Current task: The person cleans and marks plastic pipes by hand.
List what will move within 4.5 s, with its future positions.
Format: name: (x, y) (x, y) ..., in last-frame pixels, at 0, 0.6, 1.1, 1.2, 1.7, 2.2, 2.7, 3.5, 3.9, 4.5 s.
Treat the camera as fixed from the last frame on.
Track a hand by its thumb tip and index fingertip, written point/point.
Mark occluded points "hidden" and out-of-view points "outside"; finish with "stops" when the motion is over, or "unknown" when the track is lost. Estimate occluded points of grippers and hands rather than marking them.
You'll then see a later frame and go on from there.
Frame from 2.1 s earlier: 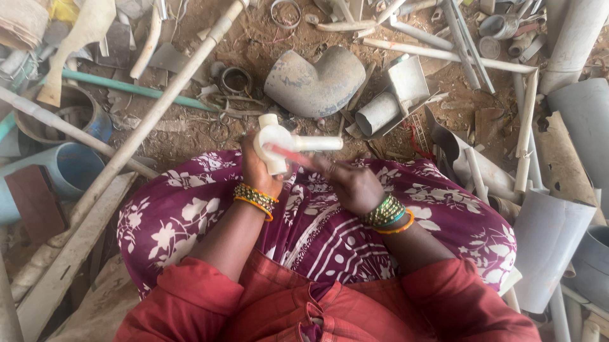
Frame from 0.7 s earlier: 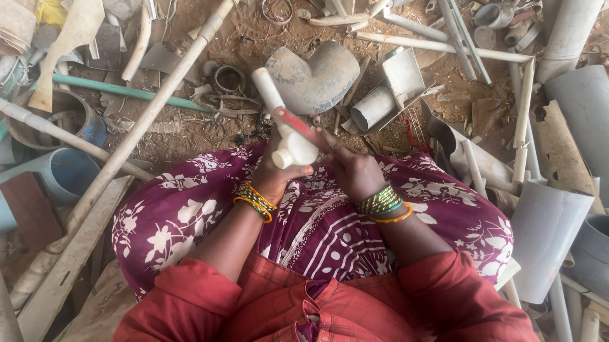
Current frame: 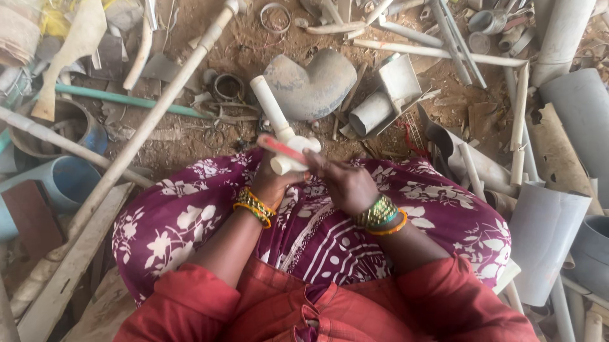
white pipe with round valve fitting: (287, 141) (298, 144) (296, 145) (296, 148) (298, 145) (290, 141) (315, 148) (316, 150) stops
red blade knife with wooden handle: (285, 151) (302, 129) (301, 131) (291, 151) (304, 131) (301, 140) (339, 103) (347, 117) (324, 118) (366, 95)
left hand: (312, 175)/(304, 142) (313, 183)/(306, 141) (308, 183)/(302, 145) (312, 185)/(305, 149) (310, 182)/(306, 143) (315, 174)/(293, 127) (309, 174)/(305, 137) (303, 183)/(314, 156) (299, 179)/(308, 153) (295, 180)/(307, 151)
right hand: (327, 165)/(311, 150) (329, 165)/(324, 141) (328, 165)/(323, 142) (328, 166)/(310, 150) (327, 163)/(325, 141) (322, 167)/(318, 140) (356, 136)/(356, 133) (361, 133)/(355, 130) (360, 138)/(349, 117) (366, 131)/(360, 113)

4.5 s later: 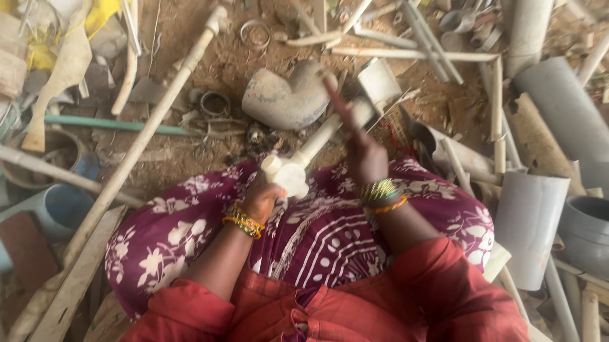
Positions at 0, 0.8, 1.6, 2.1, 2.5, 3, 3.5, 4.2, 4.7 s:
white pipe with round valve fitting: (299, 163) (292, 161) (313, 167) hidden hidden hidden hidden hidden hidden
red blade knife with wooden handle: (340, 105) (287, 139) (350, 111) (562, 166) (507, 167) (368, 102) (332, 124) (323, 131) (323, 145)
left hand: (278, 191)/(288, 162) (273, 177)/(290, 161) (300, 206)/(309, 168) (302, 200)/(304, 180) (302, 205)/(305, 186) (296, 197)/(298, 183) (277, 181)/(281, 176) (275, 187)/(275, 184) (273, 174)/(275, 174)
right hand: (343, 139)/(336, 122) (328, 153)/(312, 134) (335, 147)/(346, 121) (516, 141)/(531, 116) (526, 160)/(531, 144) (369, 135)/(365, 133) (337, 141)/(336, 138) (313, 144)/(313, 147) (315, 162)/(316, 156)

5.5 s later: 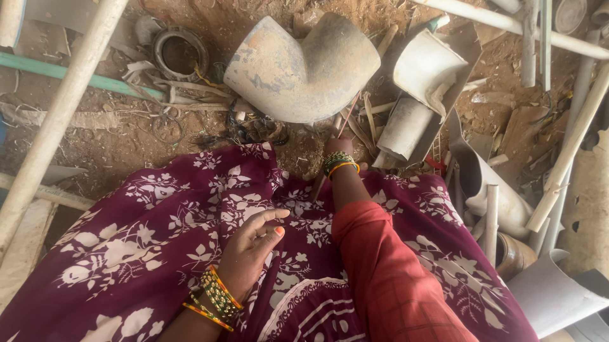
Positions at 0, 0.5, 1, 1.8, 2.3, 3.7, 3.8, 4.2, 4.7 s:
red blade knife with wooden handle: (346, 119) (367, 136) (372, 92) (320, 110) (246, 128) (243, 129) (239, 129) (244, 127) (258, 122)
short thin white pipe: (338, 121) (338, 125) (349, 65) (224, 163) (210, 163) (212, 165) (209, 167) (214, 165) (221, 161)
thin tan pipe: (384, 45) (384, 45) (384, 45) (384, 45) (384, 45) (376, 56) (376, 58) (377, 59) (370, 97)
left hand: (281, 230)/(285, 214) (287, 235)/(290, 219) (258, 220)/(259, 202) (239, 201)/(235, 195) (226, 196)/(235, 193) (225, 196)/(239, 188) (225, 196)/(238, 193) (228, 195)/(240, 185) (236, 196)/(250, 195)
right hand: (332, 139)/(330, 133) (340, 139)/(338, 128) (333, 99)/(329, 84) (302, 117)/(265, 103) (423, 133)/(461, 122) (352, 110)/(351, 101) (359, 109)/(360, 96) (361, 115)/(361, 106) (365, 112)/(362, 107)

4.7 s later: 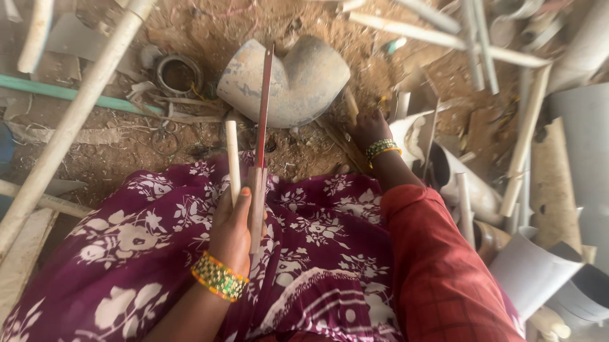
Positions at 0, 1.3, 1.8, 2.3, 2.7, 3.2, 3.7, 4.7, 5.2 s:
red blade knife with wooden handle: (263, 128) (293, 162) (389, 200) (288, 232) (331, 230) (338, 207) (264, 245) (307, 273) (336, 223)
short thin white pipe: (233, 161) (254, 191) (323, 240) (299, 205) (305, 211) (307, 223) (305, 231) (310, 225) (311, 232)
thin tan pipe: (352, 106) outside stops
left hand: (246, 188)/(257, 191) (262, 223)/(264, 225) (315, 280)/(316, 259) (287, 246)/(283, 214) (286, 252)/(290, 221) (287, 264)/(294, 228) (284, 275)/(297, 234) (288, 270)/(302, 235) (287, 281)/(297, 232)
right hand: (354, 130)/(351, 126) (462, 203)/(451, 184) (346, 251)/(345, 236) (346, 275)/(332, 265) (352, 263)/(337, 256) (362, 258)/(333, 230) (357, 263)/(329, 255) (354, 280)/(328, 282) (363, 252)/(346, 231)

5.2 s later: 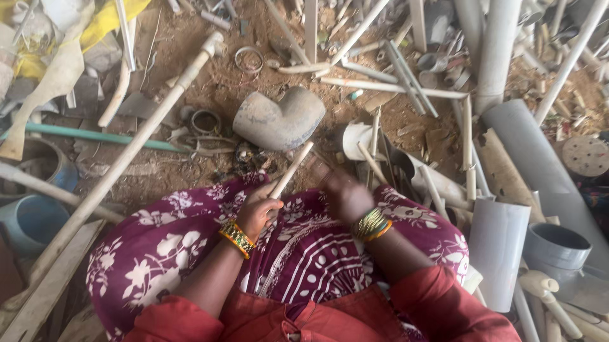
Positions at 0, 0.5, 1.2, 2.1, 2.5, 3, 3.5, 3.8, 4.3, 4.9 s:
red blade knife with wooden handle: (306, 157) (296, 165) (304, 159) (269, 187) (268, 188) (290, 133) (270, 187) (255, 184) (298, 136) (266, 171)
left hand: (280, 202)/(284, 177) (284, 201)/(289, 182) (288, 199)/(297, 195) (283, 208)/(287, 175) (283, 206)/(288, 178) (283, 202)/(286, 179) (276, 196)/(276, 170) (275, 192)/(281, 182) (282, 198)/(287, 181) (281, 192)/(281, 170)
right hand: (327, 177)/(313, 160) (310, 189)/(300, 172) (322, 186)/(310, 167) (307, 196)/(297, 180) (320, 189)/(298, 181) (319, 181)/(312, 156) (303, 200)/(291, 179) (319, 189)/(296, 174) (324, 183)/(315, 179) (320, 189)/(298, 174)

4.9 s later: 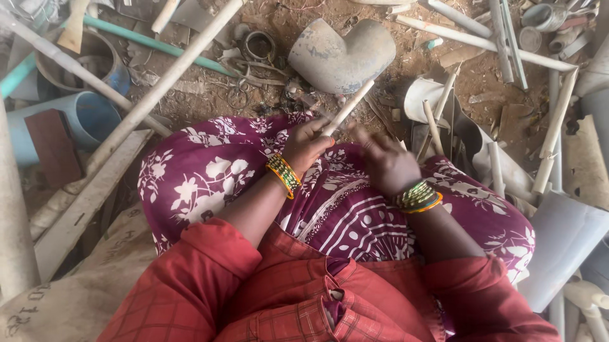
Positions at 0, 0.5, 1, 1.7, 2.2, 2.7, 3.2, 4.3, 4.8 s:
red blade knife with wooden handle: (324, 112) (356, 69) (322, 117) (318, 118) (401, 105) (361, 99) (326, 112) (317, 121) (369, 86)
short thin white pipe: (346, 109) (342, 112) (343, 117) (343, 114) (361, 122) (343, 129) (341, 104) (359, 114) (355, 105)
left hand: (334, 138)/(337, 115) (328, 141)/(332, 120) (330, 146)/(334, 125) (330, 143)/(336, 122) (340, 150)/(346, 136) (336, 142)/(348, 127) (327, 127)/(335, 128) (337, 138)/(342, 123) (335, 133)/(341, 122)
right hand: (378, 142)/(360, 121) (371, 144)/(369, 120) (374, 148)/(360, 125) (372, 146)/(362, 123) (393, 132)/(395, 118) (366, 146)/(371, 139) (359, 146)/(357, 122) (373, 141)/(357, 123) (389, 133)/(392, 105)

